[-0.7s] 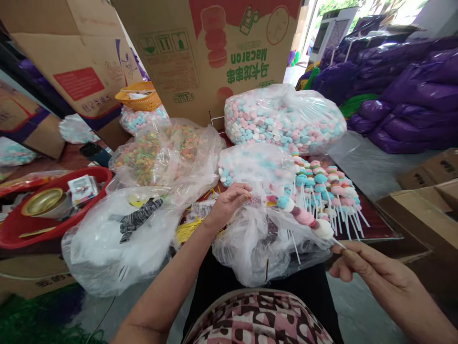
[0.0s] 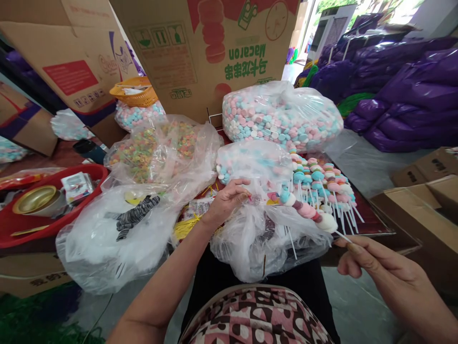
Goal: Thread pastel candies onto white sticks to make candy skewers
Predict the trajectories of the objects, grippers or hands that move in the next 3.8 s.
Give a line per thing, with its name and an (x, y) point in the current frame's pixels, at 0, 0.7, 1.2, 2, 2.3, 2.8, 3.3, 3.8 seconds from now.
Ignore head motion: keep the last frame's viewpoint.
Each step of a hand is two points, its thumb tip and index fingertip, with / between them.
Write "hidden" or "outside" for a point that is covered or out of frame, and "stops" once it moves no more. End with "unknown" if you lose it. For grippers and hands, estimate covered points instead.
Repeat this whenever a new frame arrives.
pastel candy skewer: (306, 210) (301, 173) (343, 175) (307, 218) (304, 219) (304, 219) (303, 227) (295, 228)
clear printed candy wrapper: (264, 198) (280, 218) (272, 207) (265, 203) (267, 206) (265, 206) (264, 210) (268, 219)
left hand: (248, 195)/(250, 198) (262, 207)/(263, 208) (254, 202)/(256, 205) (248, 199)/(250, 203) (250, 202)/(252, 206) (248, 199)/(249, 203) (248, 200)/(249, 205) (251, 204)/(252, 208)
right hand: (350, 244)/(339, 241) (308, 212)/(302, 215) (324, 217)/(317, 223) (347, 249)/(336, 245) (357, 250)/(344, 239) (351, 253)/(341, 239) (347, 255)/(335, 247) (342, 249)/(332, 240)

